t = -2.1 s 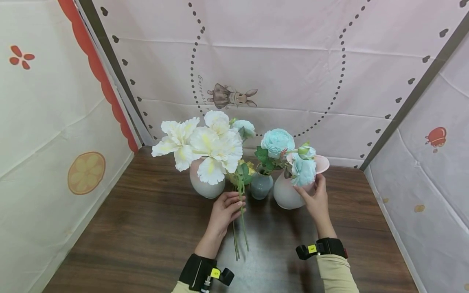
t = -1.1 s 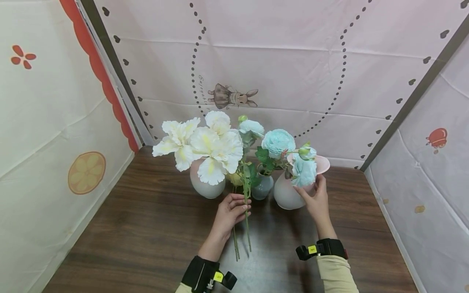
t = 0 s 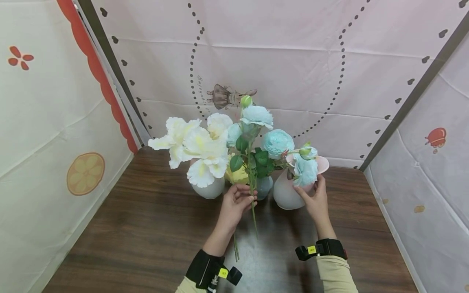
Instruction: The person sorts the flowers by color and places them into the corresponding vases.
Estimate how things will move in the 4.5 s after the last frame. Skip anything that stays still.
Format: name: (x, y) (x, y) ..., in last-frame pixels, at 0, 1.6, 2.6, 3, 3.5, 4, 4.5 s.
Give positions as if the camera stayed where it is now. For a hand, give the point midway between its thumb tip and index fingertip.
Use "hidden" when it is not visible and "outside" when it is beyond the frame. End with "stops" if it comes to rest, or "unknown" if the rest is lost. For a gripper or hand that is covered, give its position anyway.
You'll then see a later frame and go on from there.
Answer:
light blue peony stem: (251, 148) (246, 156) (268, 139) (268, 157) (260, 156) stops
left hand: (243, 192) (233, 157) (251, 156) (250, 165) (241, 177) (234, 185) (230, 191)

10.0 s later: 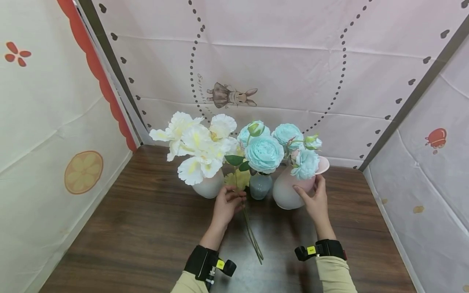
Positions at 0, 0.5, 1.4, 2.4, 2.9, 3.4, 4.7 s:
yellow iris stem: (238, 187) (239, 187) (233, 187) (216, 180) (219, 178) (224, 175) (246, 206)
left hand: (230, 192) (231, 195) (224, 198) (205, 195) (199, 191) (194, 191) (206, 203)

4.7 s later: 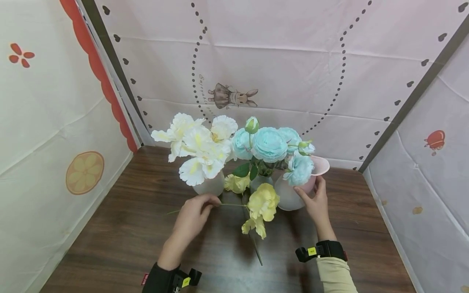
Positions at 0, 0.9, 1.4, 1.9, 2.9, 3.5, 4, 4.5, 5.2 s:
yellow iris stem: (247, 207) (296, 215) (326, 182) (350, 133) (371, 116) (343, 163) stops
left hand: (207, 203) (257, 208) (285, 191) (297, 148) (324, 135) (316, 133) (324, 151) (302, 186) (257, 192)

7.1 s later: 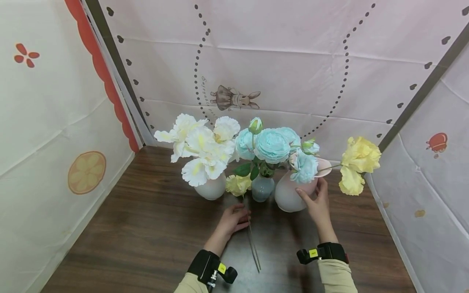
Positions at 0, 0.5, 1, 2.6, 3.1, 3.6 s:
yellow iris stem: (243, 195) (242, 196) (242, 194) (304, 213) (326, 205) hidden
left hand: (236, 207) (235, 209) (232, 207) (274, 225) (291, 204) unknown

